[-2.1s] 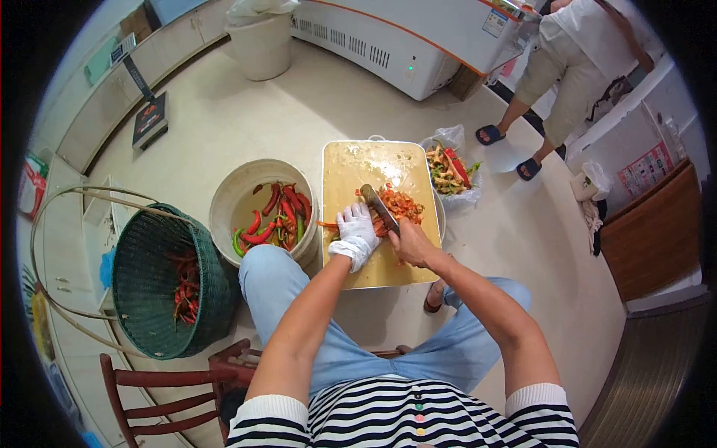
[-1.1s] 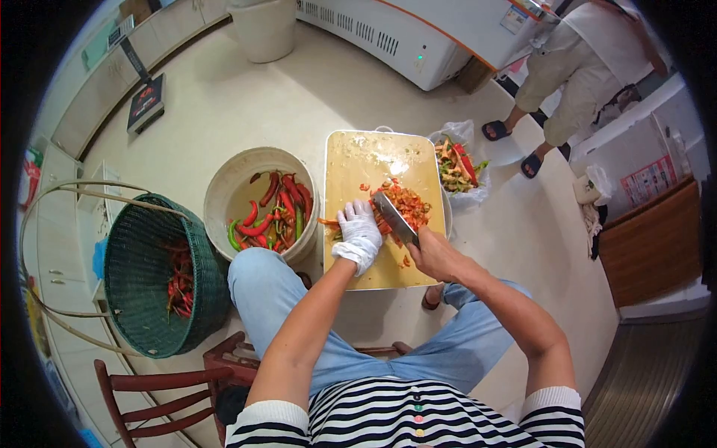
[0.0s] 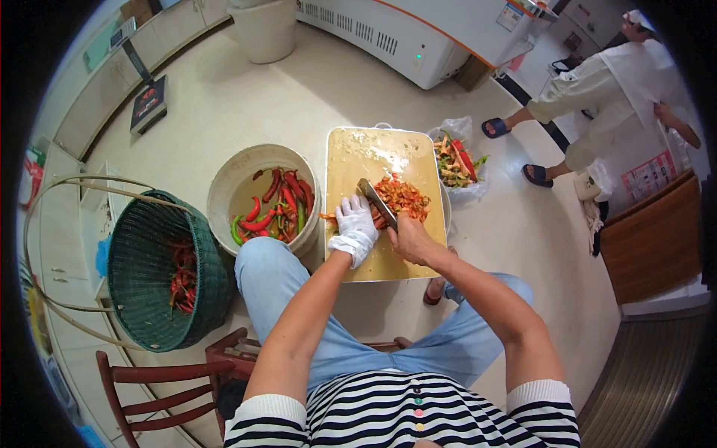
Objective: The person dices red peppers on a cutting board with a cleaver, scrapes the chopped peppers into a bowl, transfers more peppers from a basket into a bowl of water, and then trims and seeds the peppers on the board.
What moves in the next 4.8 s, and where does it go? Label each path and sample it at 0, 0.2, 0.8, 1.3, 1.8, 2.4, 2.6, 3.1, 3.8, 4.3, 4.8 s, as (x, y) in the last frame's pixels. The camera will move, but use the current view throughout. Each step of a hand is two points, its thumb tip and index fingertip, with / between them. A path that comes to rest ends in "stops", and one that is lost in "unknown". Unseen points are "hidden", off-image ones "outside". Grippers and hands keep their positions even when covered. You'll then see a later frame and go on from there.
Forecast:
steel cleaver: (376, 203) (384, 204) (379, 207) (388, 202) (382, 212) (385, 217) (385, 215) (381, 203) (371, 205) (382, 217) (374, 203)
left hand: (370, 226)/(360, 198) (376, 228)/(358, 198) (374, 228)/(360, 204) (382, 235)/(361, 200) (366, 225)/(358, 203) (372, 230)/(357, 204) (371, 229)/(356, 202) (378, 241)/(353, 207) (371, 239)/(354, 205) (372, 239)/(355, 206) (368, 243)/(353, 206)
right hand: (391, 230)/(403, 228) (396, 229)/(407, 227) (393, 239)/(406, 239) (404, 232)/(416, 229) (397, 239)/(410, 237) (401, 243)/(414, 241) (401, 240)/(413, 238) (396, 234)/(408, 230) (385, 232)/(396, 229) (398, 245)/(410, 243) (384, 231)/(394, 227)

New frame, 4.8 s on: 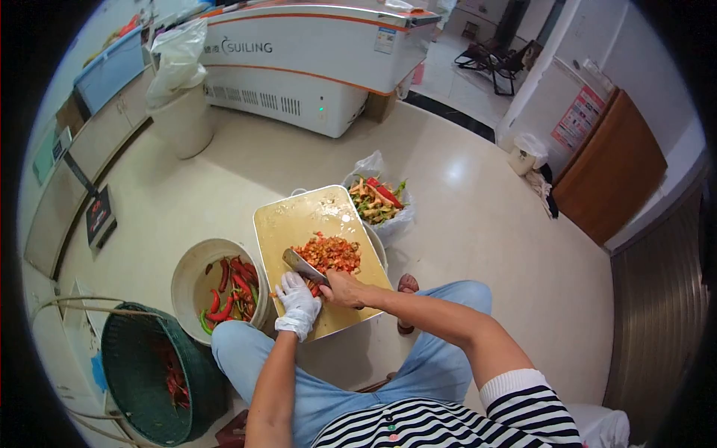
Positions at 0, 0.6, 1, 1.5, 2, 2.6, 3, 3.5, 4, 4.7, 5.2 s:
steel cleaver: (305, 267) (314, 274) (309, 269) (310, 273) (302, 267) (311, 271) (306, 273) (305, 266) (302, 272) (301, 270) (310, 282)
right hand: (321, 288)/(330, 280) (335, 293)/(347, 286) (328, 291)/(339, 286) (331, 293)/(343, 286) (319, 289)/(331, 282) (332, 291)/(344, 285) (323, 293)/(336, 289) (327, 287)/(338, 282) (321, 290)/(334, 288) (320, 293)/(331, 289) (330, 301)/(343, 295)

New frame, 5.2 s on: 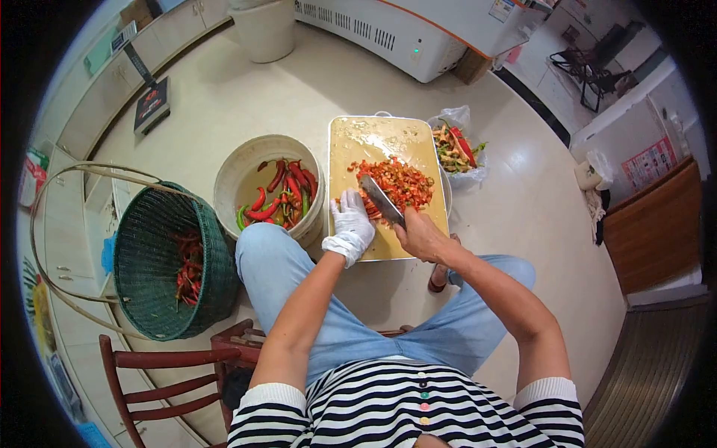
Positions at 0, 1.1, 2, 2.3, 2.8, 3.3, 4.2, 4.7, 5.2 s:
steel cleaver: (381, 199) (377, 198) (391, 192) (385, 197) (379, 199) (374, 193) (372, 195) (366, 198) (373, 199)
left hand: (372, 223)/(353, 193) (369, 224)/(354, 195) (374, 226)/(356, 191) (375, 223)/(360, 205) (373, 218)/(363, 214) stops
right hand: (395, 226)/(409, 224) (391, 222)/(401, 226) (402, 221)/(413, 218) (398, 221)/(410, 219) (398, 222)/(407, 218) (388, 222)/(398, 219) (388, 224)/(398, 220) (384, 224)/(393, 221) (391, 226)/(402, 221)

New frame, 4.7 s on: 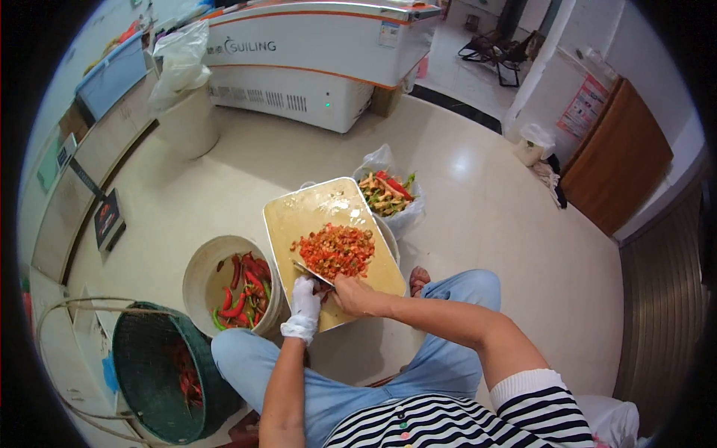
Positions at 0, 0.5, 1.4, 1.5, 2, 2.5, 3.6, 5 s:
right hand: (337, 292)/(345, 286) (341, 294)/(350, 286) (342, 298)/(352, 291) (341, 300)/(351, 293) (340, 295)/(350, 288) stops

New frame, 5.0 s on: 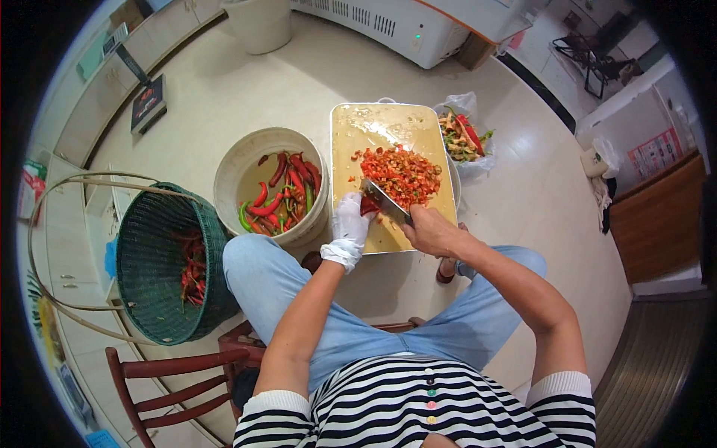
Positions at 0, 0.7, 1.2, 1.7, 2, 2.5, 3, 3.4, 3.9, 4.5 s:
steel cleaver: (387, 202) (375, 199) (379, 194) (374, 200) (376, 206) (373, 200) (370, 198) (370, 209) (369, 212) (377, 211)
left hand: (373, 212)/(363, 198) (367, 213)/(366, 205) (369, 211)/(364, 203) (369, 215)/(366, 207) (368, 218)/(363, 210) (367, 220)/(363, 214) (364, 220)/(362, 216) (355, 221)/(353, 217) (362, 223)/(353, 215) (364, 215)/(359, 209)
right hand: (405, 224)/(418, 220) (397, 224)/(409, 220) (401, 223)/(412, 218) (394, 227)/(405, 221) (398, 229)/(408, 225) (395, 229)/(405, 223) (389, 225)/(399, 220) (391, 233)/(400, 229) stops

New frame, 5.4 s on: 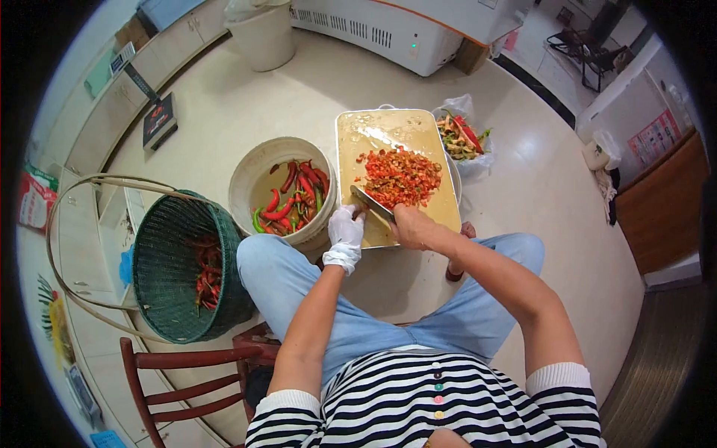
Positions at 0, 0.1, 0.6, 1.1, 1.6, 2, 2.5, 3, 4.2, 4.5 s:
steel cleaver: (372, 203) (370, 205) (375, 211) (372, 212) (380, 223) (419, 208) (438, 193) (439, 165) (439, 150) (356, 188)
yellow cutting board with white rim: (394, 177) (394, 177) (394, 177) (392, 178) (386, 181) (381, 181) (378, 185) (377, 186) stops
pile of diced red peppers: (400, 177) (400, 177) (400, 177) (400, 177) (396, 185) (403, 174) (402, 170) (381, 173) (383, 195) (408, 184)
left hand: (363, 215)/(358, 208) (363, 215)/(357, 208) (348, 214)/(344, 212) (349, 222)/(350, 232) (343, 230)/(352, 235) (338, 231)/(348, 233) (334, 236)/(344, 240) (328, 232)/(337, 229) (326, 234)/(331, 232) (326, 233)/(331, 231)
right hand: (392, 223)/(402, 217) (393, 231)/(402, 227) (395, 235)/(403, 230) (401, 231)/(405, 226) (403, 244)/(409, 236) (444, 228)/(448, 224) (458, 212)/(464, 214) (448, 187)/(451, 186) (433, 169)/(435, 172) (373, 212)/(375, 214)

